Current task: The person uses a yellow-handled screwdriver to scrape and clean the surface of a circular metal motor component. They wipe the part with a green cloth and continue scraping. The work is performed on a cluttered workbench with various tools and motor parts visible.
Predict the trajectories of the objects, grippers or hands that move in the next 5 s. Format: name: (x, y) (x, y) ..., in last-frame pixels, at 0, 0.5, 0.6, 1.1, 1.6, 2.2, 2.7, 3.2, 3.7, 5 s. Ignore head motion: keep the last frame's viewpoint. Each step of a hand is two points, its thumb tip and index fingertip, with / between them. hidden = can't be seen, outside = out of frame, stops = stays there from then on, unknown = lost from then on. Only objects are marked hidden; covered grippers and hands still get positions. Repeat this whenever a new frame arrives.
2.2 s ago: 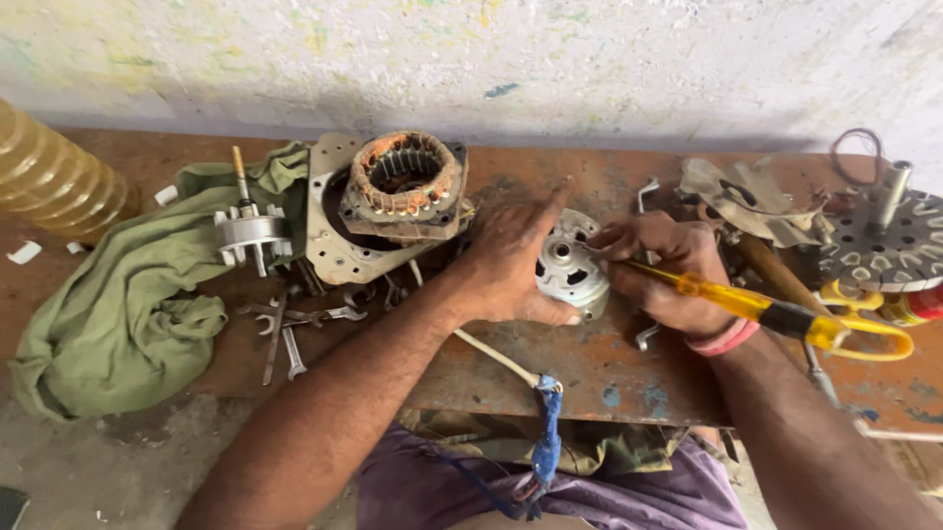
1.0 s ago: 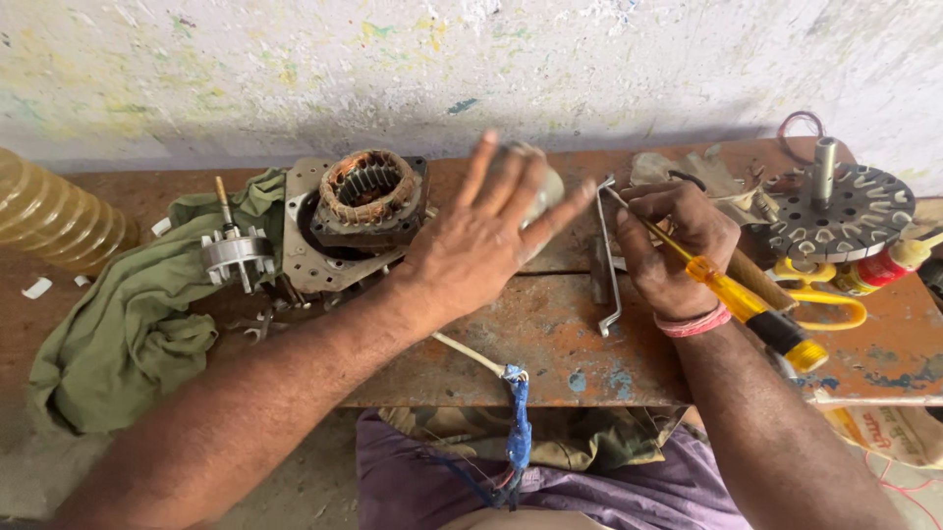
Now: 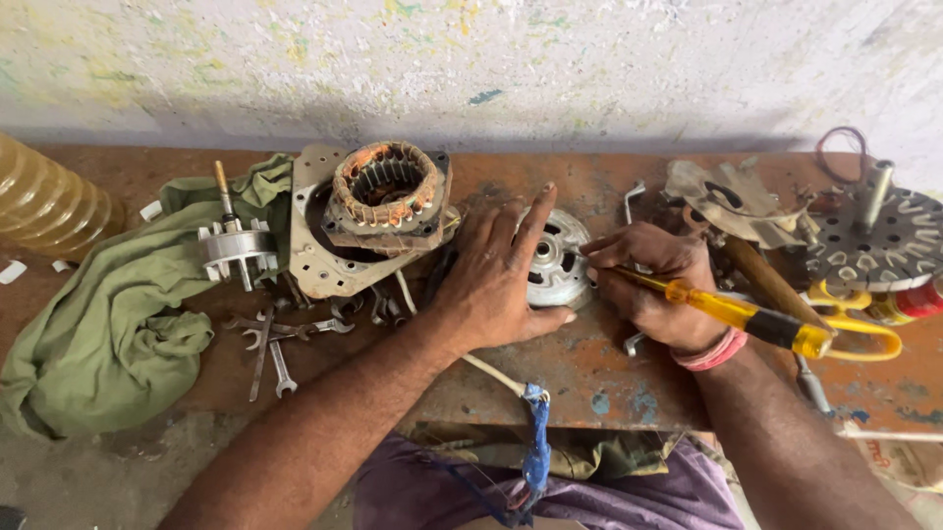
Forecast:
yellow-handled screwdriver: (701, 300) (657, 322) (659, 349) (650, 328) (649, 333) (641, 325) (641, 355) (640, 319) (636, 307) (672, 316)
right hand: (596, 275)/(594, 264) (586, 281)/(585, 269) (581, 274)/(587, 266) (584, 294)/(588, 279) (588, 286)/(591, 276) (584, 287)/(587, 277) (576, 277)/(580, 269) (582, 277)/(585, 268) (578, 268)/(587, 257) (592, 277)/(592, 267)

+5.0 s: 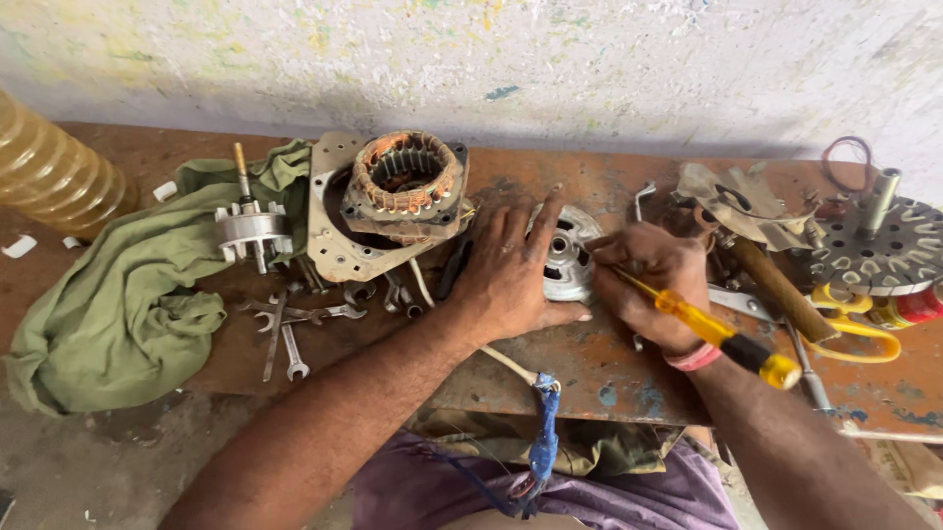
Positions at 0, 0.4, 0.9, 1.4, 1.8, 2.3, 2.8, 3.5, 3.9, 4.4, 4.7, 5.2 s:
yellow-handled screwdriver: (684, 312) (693, 291) (729, 284) (705, 298) (706, 325) (683, 306) (662, 339) (717, 238) (447, 185) (470, 269) (488, 305) (485, 299)
left hand: (581, 321)/(552, 194) (578, 319)/(553, 193) (580, 318)/(553, 189) (579, 318)/(550, 191) (579, 315)/(547, 191) (582, 319)/(550, 192) (575, 318)/(547, 193) (598, 284)/(594, 180) (531, 217)/(536, 231) (542, 261)/(534, 253) (548, 265)/(537, 262) (545, 257)/(536, 249)
right hand: (605, 272)/(605, 262) (611, 260)/(614, 257) (608, 255)/(615, 252) (616, 258)/(625, 262) (603, 276)/(613, 273) (604, 267)/(611, 267) (592, 270)/(602, 272) (596, 244)/(602, 234) (560, 294)/(566, 189) (550, 308)/(565, 197) (550, 308)/(562, 202) (549, 305)/(561, 205)

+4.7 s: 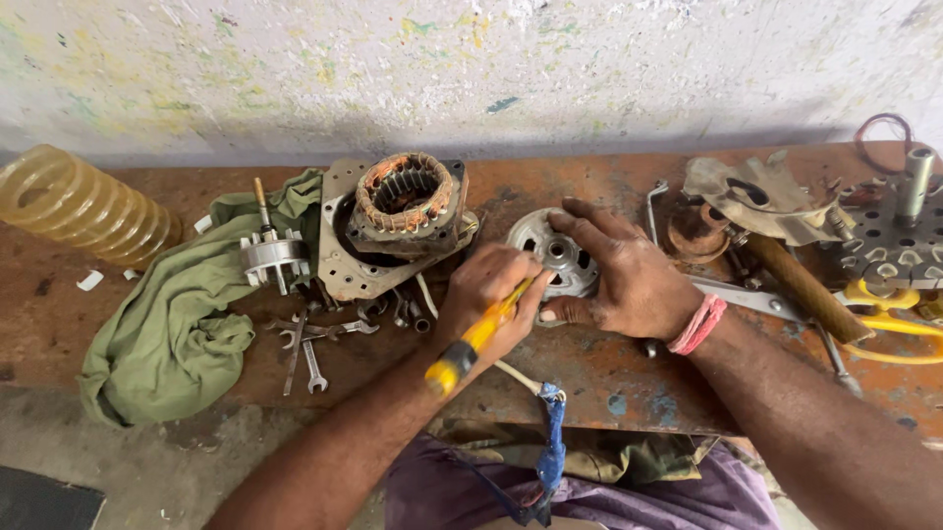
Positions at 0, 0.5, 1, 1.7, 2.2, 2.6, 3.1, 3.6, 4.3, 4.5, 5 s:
yellow-handled screwdriver: (488, 319) (483, 314) (481, 290) (478, 286) (464, 297) (477, 283) (478, 308) (481, 297) (480, 297) (481, 290) (494, 288)
left hand: (545, 276)/(533, 275) (541, 268)/(530, 262) (544, 257)/(530, 252) (537, 257)/(526, 252) (540, 263)/(530, 259) (547, 255)/(536, 253) (540, 259)/(532, 256) (543, 261)/(531, 258) (544, 254)/(532, 257) (540, 256)/(530, 252) (558, 251)/(544, 251)

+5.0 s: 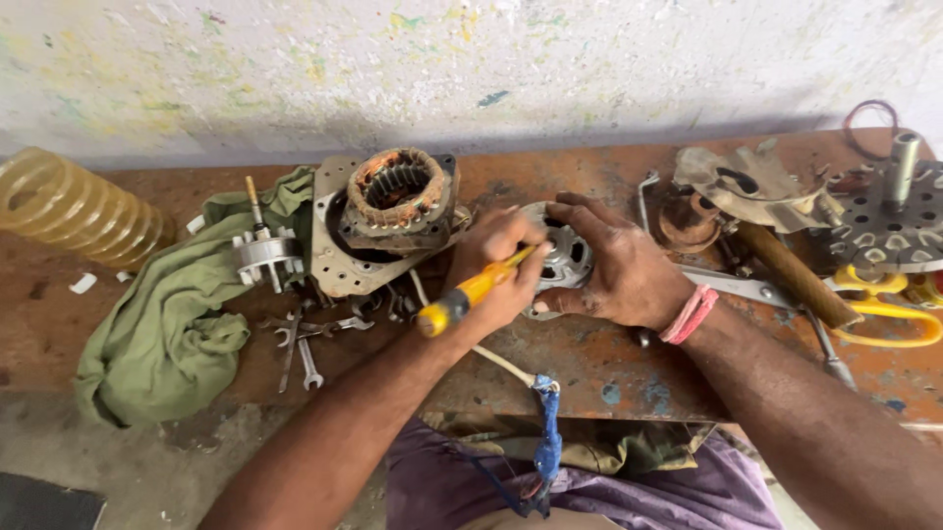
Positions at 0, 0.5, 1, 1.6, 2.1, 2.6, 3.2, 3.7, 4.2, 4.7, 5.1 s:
yellow-handled screwdriver: (485, 281) (475, 298) (493, 275) (491, 263) (494, 248) (482, 239) (488, 241) (492, 223) (499, 243) (506, 149) (715, 194)
left hand: (547, 242)/(533, 243) (533, 241)/(520, 240) (532, 233)/(520, 238) (536, 227)/(520, 231) (538, 224)/(523, 230) (535, 225)/(522, 223) (536, 224)/(521, 223) (539, 222)/(526, 221) (544, 224)/(534, 224) (549, 193)/(542, 194) (581, 225)/(563, 211)
right hand: (546, 309)/(553, 203) (545, 310)/(550, 206) (540, 313)/(549, 204) (540, 310)/(550, 204) (541, 311)/(549, 204) (541, 311)/(551, 203) (540, 311)/(552, 203) (541, 309)/(553, 202) (541, 310)/(551, 200) (591, 215)/(609, 166) (624, 201)/(625, 214)

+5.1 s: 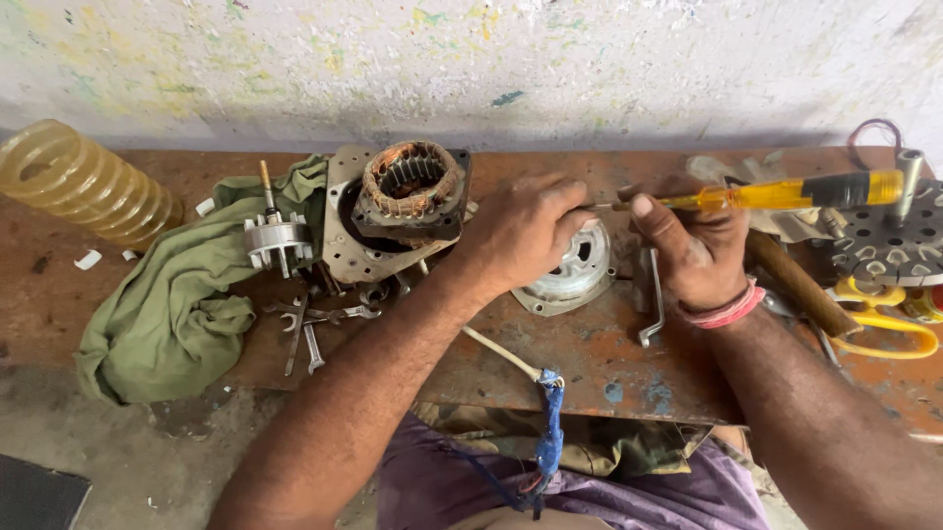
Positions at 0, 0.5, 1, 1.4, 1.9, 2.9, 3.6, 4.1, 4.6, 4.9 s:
yellow-handled screwdriver: (731, 197) (701, 226) (665, 314) (683, 305) (676, 276) (672, 266) (674, 245) (702, 277) (684, 266) (685, 269)
round slotted silver motor end cover: (564, 259) (562, 253) (559, 251) (562, 251) (559, 251) (558, 250) (556, 250) (561, 250) (561, 235) (561, 239)
left hand: (595, 223)/(578, 209) (579, 320)/(554, 188) (573, 317)/(541, 199) (572, 318)/(542, 201) (574, 319)/(541, 203) (574, 318)/(543, 200) (572, 321)/(541, 200) (549, 314)/(544, 193) (598, 296)/(549, 178) (578, 308)/(555, 176)
right hand: (640, 200)/(640, 214) (618, 235)/(611, 238) (593, 271)/(598, 260) (595, 256)/(602, 256) (594, 260)/(597, 252) (594, 258)/(595, 246) (596, 253)/(596, 241) (593, 254)/(598, 245) (596, 245)/(599, 237) (596, 249)/(597, 237)

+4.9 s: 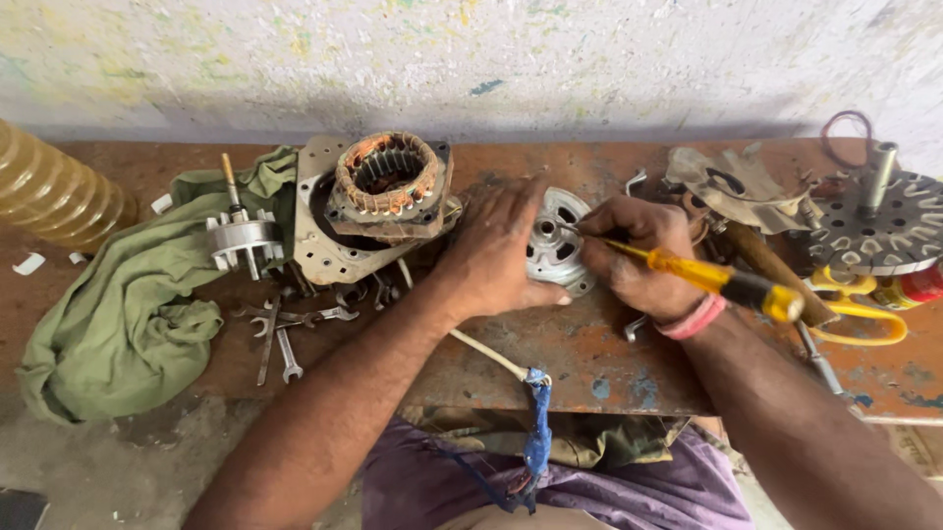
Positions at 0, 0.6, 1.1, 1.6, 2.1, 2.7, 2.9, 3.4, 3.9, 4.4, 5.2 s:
yellow-handled screwdriver: (675, 266) (673, 272) (669, 264) (657, 276) (656, 308) (656, 309) (654, 295) (658, 273) (635, 282) (664, 286) (669, 271)
left hand: (568, 307)/(544, 173) (562, 301)/(534, 183) (571, 301)/(539, 176) (576, 293)/(511, 191) (571, 286)/(513, 185) (568, 283)/(509, 188) (566, 287)/(507, 189) (572, 289)/(507, 189) (578, 290)/(512, 187) stops
right hand: (587, 247)/(587, 235) (587, 254)/(586, 244) (579, 240)/(580, 230) (578, 241)/(585, 236) (575, 253)/(584, 242) (568, 252)/(577, 246) (576, 251)/(586, 248) (576, 238)/(581, 229) (568, 246)/(573, 240) (579, 239)/(584, 229) (584, 241)/(585, 228)

